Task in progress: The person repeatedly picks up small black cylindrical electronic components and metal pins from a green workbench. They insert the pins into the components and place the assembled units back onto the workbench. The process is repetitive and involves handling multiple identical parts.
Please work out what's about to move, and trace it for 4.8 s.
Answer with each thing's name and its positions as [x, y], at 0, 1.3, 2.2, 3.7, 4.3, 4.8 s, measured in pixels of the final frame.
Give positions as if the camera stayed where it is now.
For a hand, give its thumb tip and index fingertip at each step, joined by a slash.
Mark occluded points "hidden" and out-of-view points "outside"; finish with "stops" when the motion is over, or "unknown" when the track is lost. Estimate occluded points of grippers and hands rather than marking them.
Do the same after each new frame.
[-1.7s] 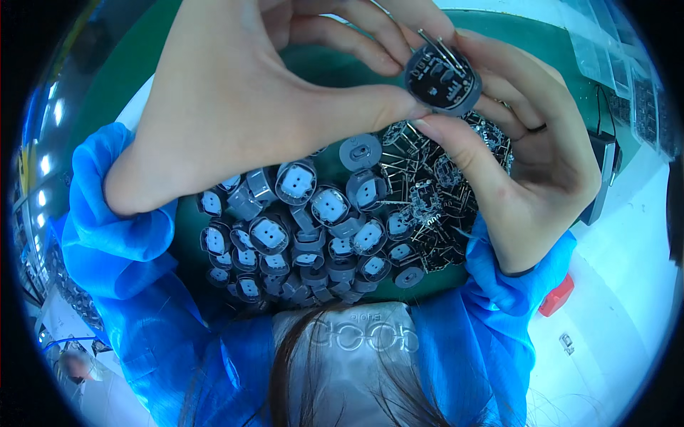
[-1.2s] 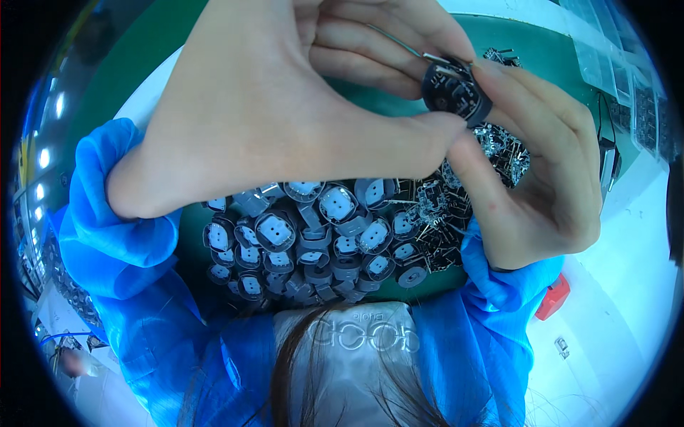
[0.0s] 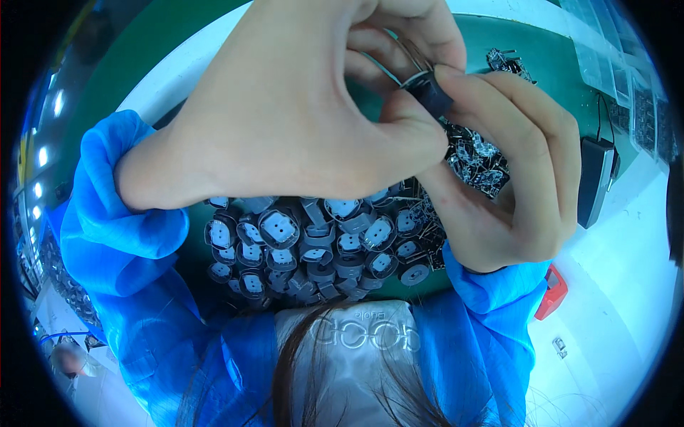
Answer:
gray round plastic housing: [429, 94] [460, 115] [399, 89] hidden [417, 82] [377, 76]
black circuit board with metal pins: [418, 79] [442, 85] [404, 36] [468, 111] [506, 72] [458, 106]
left hand: [422, 144]/[457, 90] [390, 126]/[422, 74] [421, 63]/[441, 22] [383, 126]/[441, 67] [394, 101]/[435, 41] [383, 101]/[331, 44]
right hand: [405, 134]/[444, 79] [435, 136]/[477, 83] [416, 111]/[432, 64] [464, 132]/[500, 119] [517, 83]/[495, 48] [465, 103]/[464, 78]

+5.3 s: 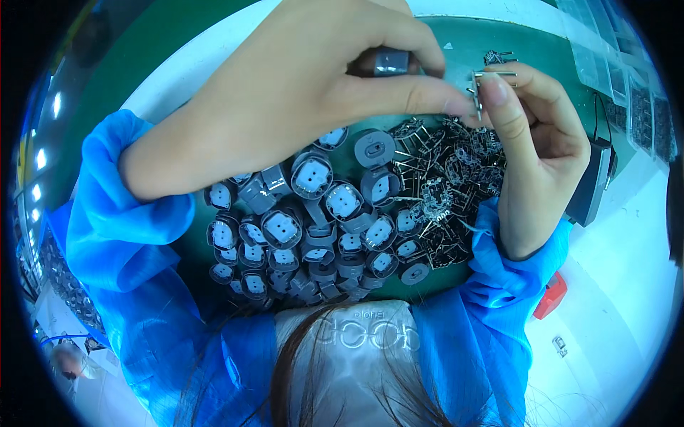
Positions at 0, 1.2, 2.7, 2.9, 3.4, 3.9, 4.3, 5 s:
gray round plastic housing: [390, 62] [419, 106] [434, 113] [434, 103] [428, 127] [437, 113] [442, 108] [425, 90]
black circuit board with metal pins: [478, 94] [431, 112] [444, 118] [447, 107] [446, 126] [450, 119] [455, 113] [446, 115]
left hand: [415, 111]/[438, 49] [391, 125]/[423, 83] [387, 130]/[419, 90] [394, 119]/[430, 72] [391, 143]/[447, 99] [406, 139]/[443, 77] [417, 137]/[440, 80] [411, 113]/[435, 64]
right hand: [487, 88]/[486, 62] [460, 98]/[467, 85] [467, 104]/[478, 85] [452, 111]/[463, 60] [449, 131]/[421, 75] [471, 115]/[486, 93] [478, 108]/[497, 90] [469, 107]/[481, 86]

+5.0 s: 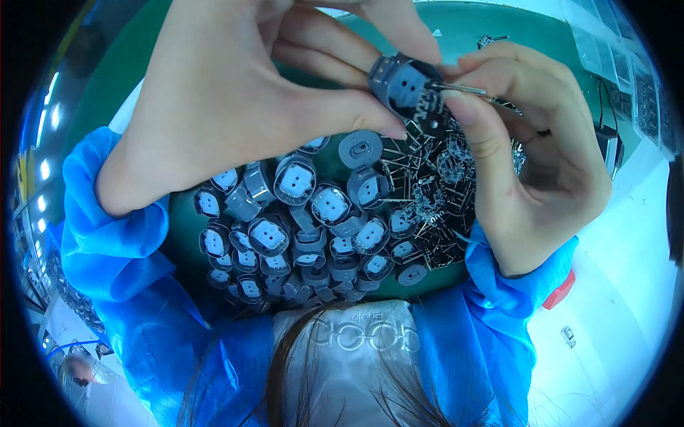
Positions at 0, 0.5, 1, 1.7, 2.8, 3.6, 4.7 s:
gray round plastic housing: [400, 83] [400, 100] [383, 113] [388, 101] [394, 110] [400, 110] hidden
black circuit board with metal pins: [430, 109] [411, 104] [403, 114] [406, 105] [412, 110] [440, 113] hidden
left hand: [385, 111]/[410, 54] [368, 137]/[393, 72] [364, 145]/[380, 77] [363, 137]/[380, 65] [372, 143]/[405, 80] [363, 142]/[418, 71] outside
right hand: [455, 98]/[467, 75] [440, 92]/[452, 70] [432, 90]/[438, 64] [413, 90]/[424, 73] [411, 114]/[387, 50] [413, 114]/[409, 35] [474, 60]/[485, 19]

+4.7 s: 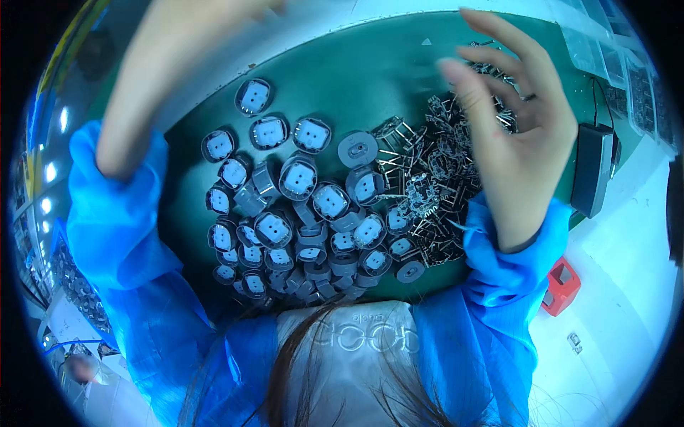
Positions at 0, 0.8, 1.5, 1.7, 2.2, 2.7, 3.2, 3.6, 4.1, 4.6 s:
gray round plastic housing: [253, 97] [262, 91] [340, 102] [349, 117] [340, 129] [347, 133] [346, 85] [340, 28] hidden hidden
black circuit board with metal pins: hidden [406, 90] [366, 119] [373, 135] [354, 130] [366, 135] [368, 98] hidden hidden hidden
gray round plastic housing: [311, 135] [311, 135] [311, 135] [311, 135] [311, 135] [311, 135] [311, 135] [311, 135] [311, 135] [327, 98]
black circuit board with metal pins: hidden hidden hidden hidden hidden hidden hidden hidden [432, 78] [404, 101]
left hand: outside [242, 124]/[287, 86] [324, 140]/[340, 80] [326, 153]/[339, 91] [339, 161]/[345, 102] [331, 168]/[340, 107] [317, 122]/[333, 71] [285, 27]/outside [297, 117]/[331, 86] [305, 116]/[332, 72]
right hand: [451, 60]/[459, 16] [417, 79]/[410, 78] [384, 138]/[375, 112] [379, 126]/[381, 95] [384, 117]/[384, 91] [382, 117]/[390, 98] [369, 105]/[368, 43] [397, 88]/[402, 37] [419, 97]/[414, 74] [401, 114]/[376, 93]

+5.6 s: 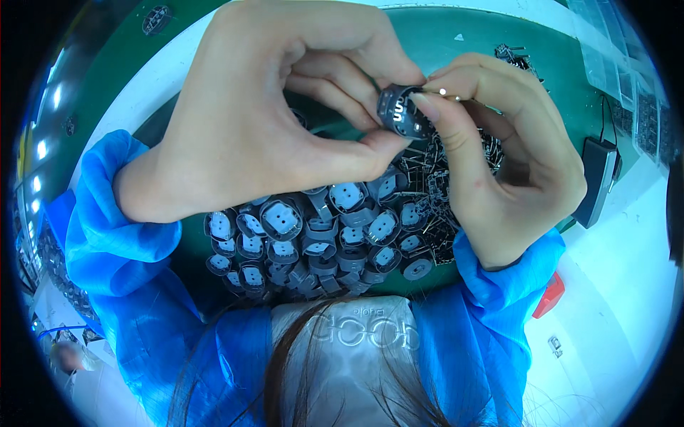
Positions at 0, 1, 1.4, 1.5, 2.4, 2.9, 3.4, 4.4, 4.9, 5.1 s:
gray round plastic housing: [399, 110] hidden hidden hidden outside outside outside outside outside hidden
gray round plastic housing: [392, 136] [392, 136] [385, 115] [393, 136] [389, 86] [389, 83] [407, 106] [406, 82] [418, 59] hidden
black circuit board with metal pins: hidden [436, 123] [469, 88] [489, 91] [405, 117] [433, 111] [427, 119] [393, 96] [413, 72] hidden
left hand: [374, 141]/[392, 85] outside [352, 155]/[397, 147] [365, 139]/[412, 127] [369, 131]/[410, 65] [341, 103]/[376, 38] [354, 128]/[385, 68] [370, 117]/[401, 64] [356, 39]/[385, 6] outside
right hand: [433, 100]/[438, 81] [442, 128]/[438, 95] [480, 86]/[493, 64] [497, 85]/[509, 65] [420, 115]/[430, 89] [451, 94]/[463, 77] [445, 119]/[454, 100] [416, 99]/[414, 52] [440, 72]/[443, 37] [531, 56]/[545, 43]

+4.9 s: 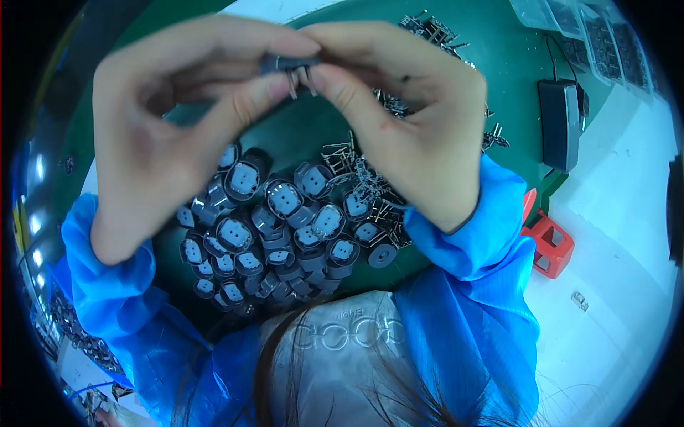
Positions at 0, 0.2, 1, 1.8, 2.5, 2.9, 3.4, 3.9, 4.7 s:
gray round plastic housing: [289, 65] hidden hidden [84, 109] stops
gray round plastic housing: [219, 161] [219, 161] [303, 107] [328, 85] [336, 118] [326, 115] [327, 98] [320, 72] [356, 106]
black circuit board with metal pins: hidden hidden [356, 107] [387, 75] [339, 131] [338, 136] [335, 117] [326, 99] [372, 120]
left hand: [237, 69]/[255, 29] [165, 8]/outside [308, 152]/[306, 113] [306, 111]/[316, 65] [319, 163]/[315, 102] [293, 146]/[318, 97] [288, 140]/[317, 91] [298, 126]/[314, 54] [310, 181]/[360, 99]
right hand: [323, 66]/[313, 32] [431, 11]/outside [386, 72]/[332, 66] [390, 74]/[367, 32] [352, 117]/[350, 92] [343, 107]/[327, 97] [324, 118]/[304, 65] [338, 90]/[325, 52] [368, 130]/[312, 69]

